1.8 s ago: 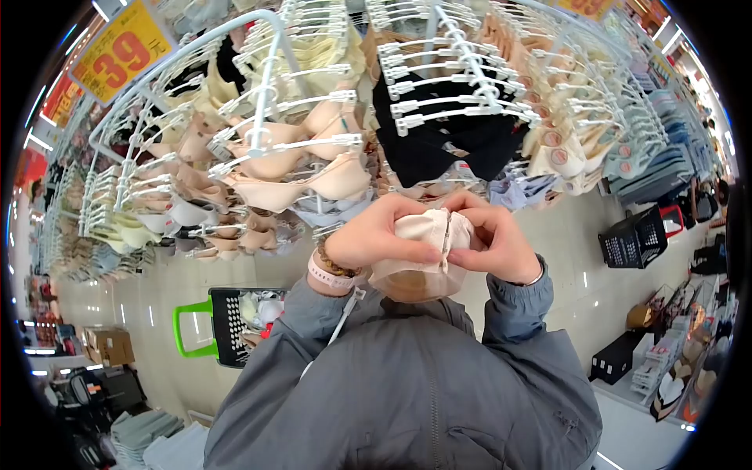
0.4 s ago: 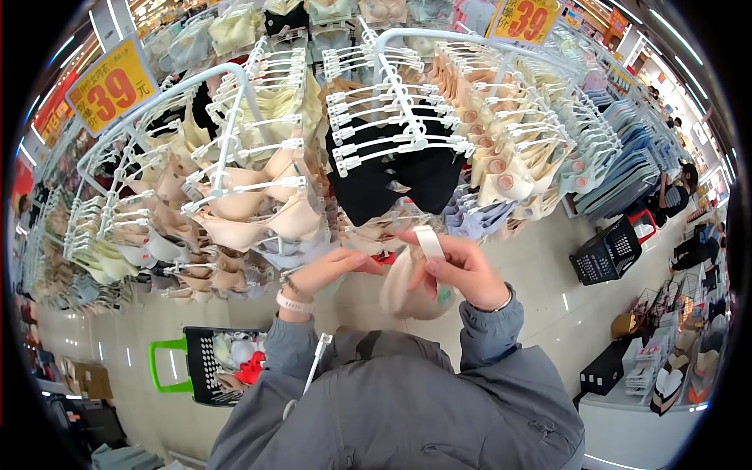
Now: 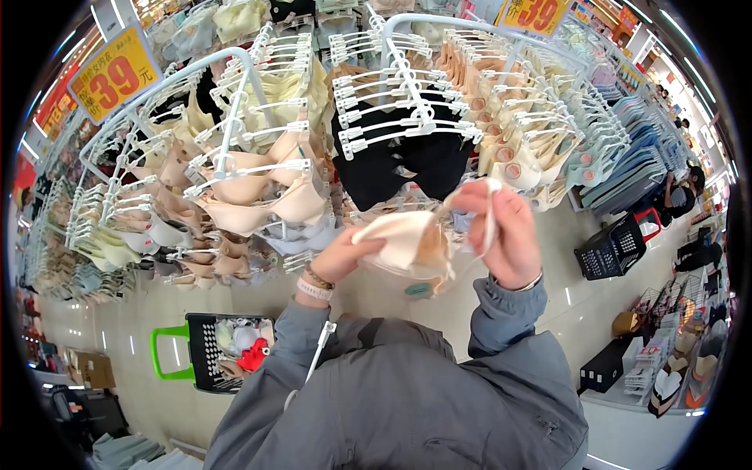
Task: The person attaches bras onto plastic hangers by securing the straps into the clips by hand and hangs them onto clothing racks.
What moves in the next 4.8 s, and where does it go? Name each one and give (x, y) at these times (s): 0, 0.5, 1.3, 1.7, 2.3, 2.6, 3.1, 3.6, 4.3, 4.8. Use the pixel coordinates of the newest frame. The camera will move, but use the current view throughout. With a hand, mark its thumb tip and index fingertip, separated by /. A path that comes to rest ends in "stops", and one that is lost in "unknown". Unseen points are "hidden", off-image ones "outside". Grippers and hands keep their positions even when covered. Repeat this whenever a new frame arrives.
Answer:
beige bra with teal sticker: (407, 249) (403, 245) (398, 246) (386, 272) (375, 262) (392, 269) (372, 263) (382, 262) (380, 254) (367, 242)
left hand: (382, 247)/(392, 239) (344, 207)/(375, 203) (355, 228)/(359, 236) (389, 229)/(397, 216) (387, 227)/(387, 221) (392, 226)/(392, 220) (391, 228)/(394, 224) (388, 217)/(393, 211) (385, 220)/(386, 217) (367, 200)/(374, 199)
right hand: (505, 195)/(467, 174) (482, 215)/(517, 154) (444, 224)/(438, 215) (402, 230)/(404, 230) (402, 221)/(415, 216) (404, 219)/(415, 214) (409, 216)/(407, 212) (402, 223)/(405, 222) (410, 214)/(411, 212) (332, 371)/(333, 364)

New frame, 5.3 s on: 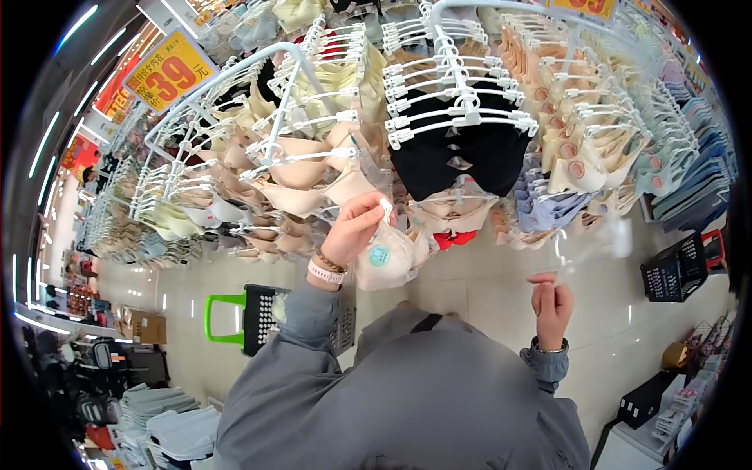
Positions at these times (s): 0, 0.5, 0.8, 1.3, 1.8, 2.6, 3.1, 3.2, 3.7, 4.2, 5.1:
beige bra with teal sticker: (388, 255) (446, 307) (467, 321) (487, 325) (499, 333) (495, 324) (467, 307) (470, 305) (478, 315) (485, 314) (491, 317)
white plastic clip hanger: (566, 263) (503, 251) (471, 241) (509, 247) (525, 242) (522, 243) (534, 268) (537, 268) (542, 278) (545, 270) (552, 302)
left hand: (380, 210)/(389, 210) (423, 283)/(423, 286) (425, 296)/(426, 296) (445, 306)/(450, 302) (454, 318)/(460, 309) (463, 302)/(466, 294) (456, 286)/(454, 276) (447, 284)/(451, 273) (446, 279)/(452, 271) (481, 276)/(481, 263) (491, 286)/(495, 272)
right hand: (537, 282)/(525, 282) (465, 278)/(447, 272) (442, 303)/(438, 293) (474, 299)/(468, 296) (486, 301)/(485, 294) (484, 292)/(483, 287) (489, 289)/(493, 281) (491, 288)/(495, 281) (489, 296)/(491, 286) (484, 283)/(490, 270) (504, 282)/(507, 273)

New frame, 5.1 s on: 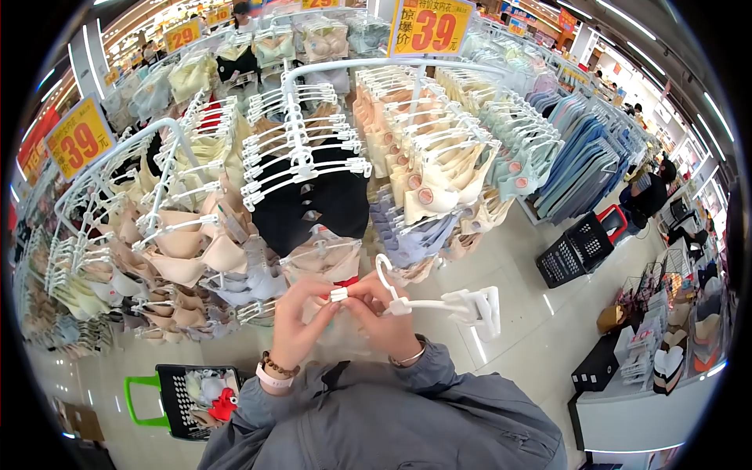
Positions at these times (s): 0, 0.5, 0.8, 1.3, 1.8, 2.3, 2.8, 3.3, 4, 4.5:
beige bra with teal sticker: (343, 333) (345, 329) (353, 323) (354, 320) (329, 310) (324, 313) (338, 323) (277, 408) (190, 458) outside
white plastic clip hanger: (399, 307) (412, 280) (412, 272) (428, 245) (410, 239) (406, 266) (380, 340) (298, 382) outside outside
left hand: (335, 305)/(334, 292) (338, 294)/(339, 278) (347, 289)/(344, 276) (356, 279)/(351, 264) (319, 275)/(323, 265) (321, 277)/(321, 266) (337, 314)/(336, 305) (265, 404)/(263, 395) outside outside
right hand: (346, 300)/(347, 292) (351, 293)/(353, 282) (357, 279)/(359, 272) (370, 268)/(370, 260) (414, 257)/(420, 229) (415, 267)/(406, 270) (370, 309)/(371, 281) (299, 383)/(296, 372) outside outside

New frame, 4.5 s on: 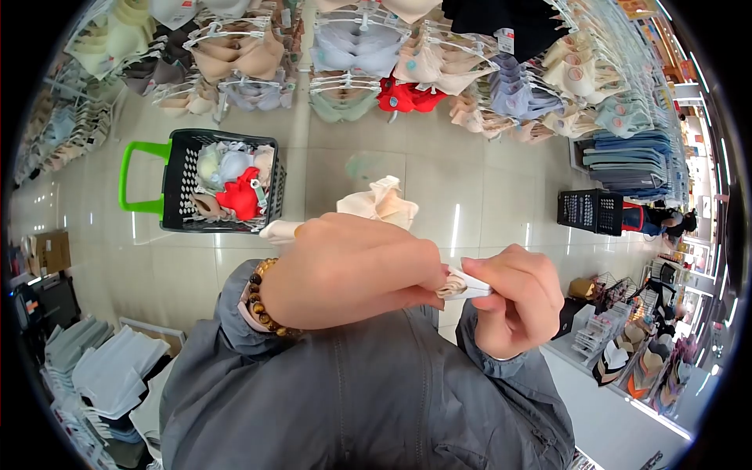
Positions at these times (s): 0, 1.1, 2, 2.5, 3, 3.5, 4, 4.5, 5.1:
beige bra with teal sticker: (370, 211) (310, 226) (401, 302) (446, 304) (528, 212) (450, 199) (439, 170) (401, 211) (413, 152)
white plastic clip hanger: (470, 286) (472, 293) (503, 284) (549, 294) (619, 197) (628, 214) outside outside outside
left hand: (428, 295)/(426, 281) (413, 284)/(430, 277) (432, 287)/(447, 285) (469, 282)/(481, 267) (546, 133)/(539, 125) (567, 122)/(553, 131) outside (131, 55)/(172, 49) (129, 64)/(173, 55)
right hand: (459, 291)/(475, 261) (449, 301)/(476, 278) (465, 278)/(470, 263) (489, 270)/(501, 251) (530, 269)/(549, 254) (468, 166)/(445, 150) (511, 218)/(504, 189) (566, 212)/(569, 200) (606, 138)/(587, 135)

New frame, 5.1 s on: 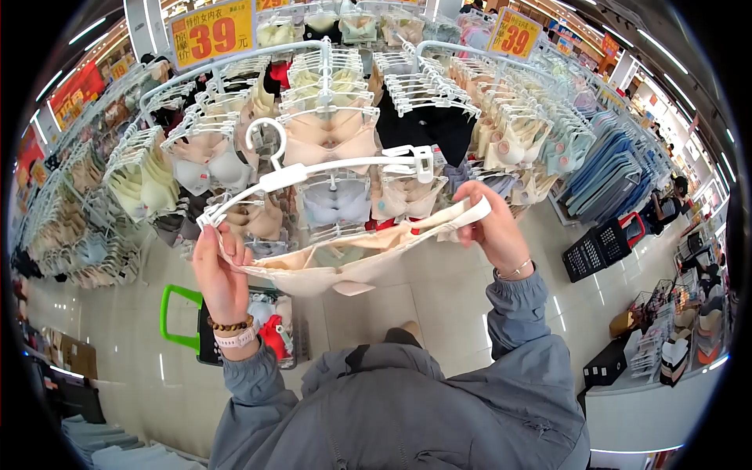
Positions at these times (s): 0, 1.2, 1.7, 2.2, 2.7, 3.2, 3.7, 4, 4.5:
beige bra with teal sticker: (335, 262) (326, 283) (317, 310) (308, 316) (271, 358) (322, 341) (329, 343) (290, 354) (287, 351)
white plastic clip hanger: (283, 177) (340, 234) (314, 278) (266, 330) (308, 355) (301, 353) (298, 357) (308, 358) (311, 357)
left hand: (204, 229)/(225, 229) (253, 256)/(269, 256) (233, 342)/(229, 325) (255, 321)/(295, 326) (351, 315)/(356, 297) (331, 299)/(329, 297) (353, 319)/(346, 288) (358, 319)/(364, 307) (365, 315)/(368, 305)
right hand: (468, 198)/(458, 205) (447, 242)/(425, 230) (414, 260)/(396, 263) (362, 300)/(345, 280) (370, 310)/(377, 293) (371, 326)/(364, 317) (375, 325)/(381, 314) (379, 320)/(388, 307) (377, 313)/(381, 295)

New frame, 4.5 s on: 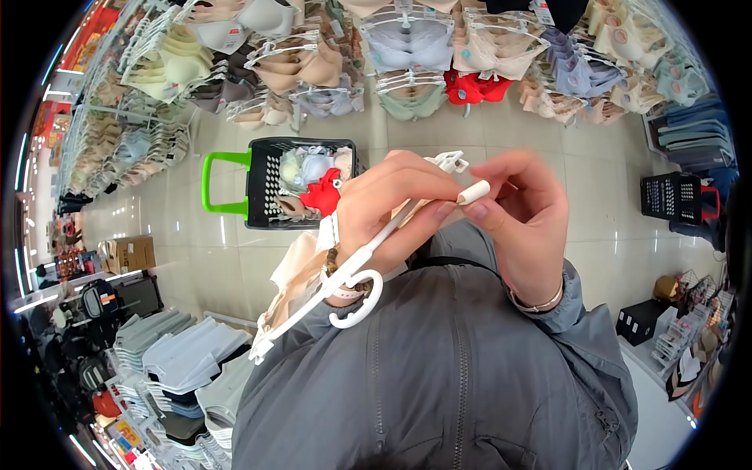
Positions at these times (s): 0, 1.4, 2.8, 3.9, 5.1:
beige bra with teal sticker: (311, 258) (310, 265) (405, 210) (423, 213) (423, 196)
white plastic clip hanger: (350, 268) (354, 261) (295, 191) (322, 177) (336, 156)
left hand: (445, 205)/(455, 191) (454, 208)/(458, 187) (426, 133)/(388, 115) (452, 142)/(404, 132) (462, 124)/(438, 109)
right hand: (467, 209)/(480, 178) (469, 198)/(472, 179) (473, 165)/(471, 154) (472, 176)/(489, 163) (480, 137)/(489, 104)

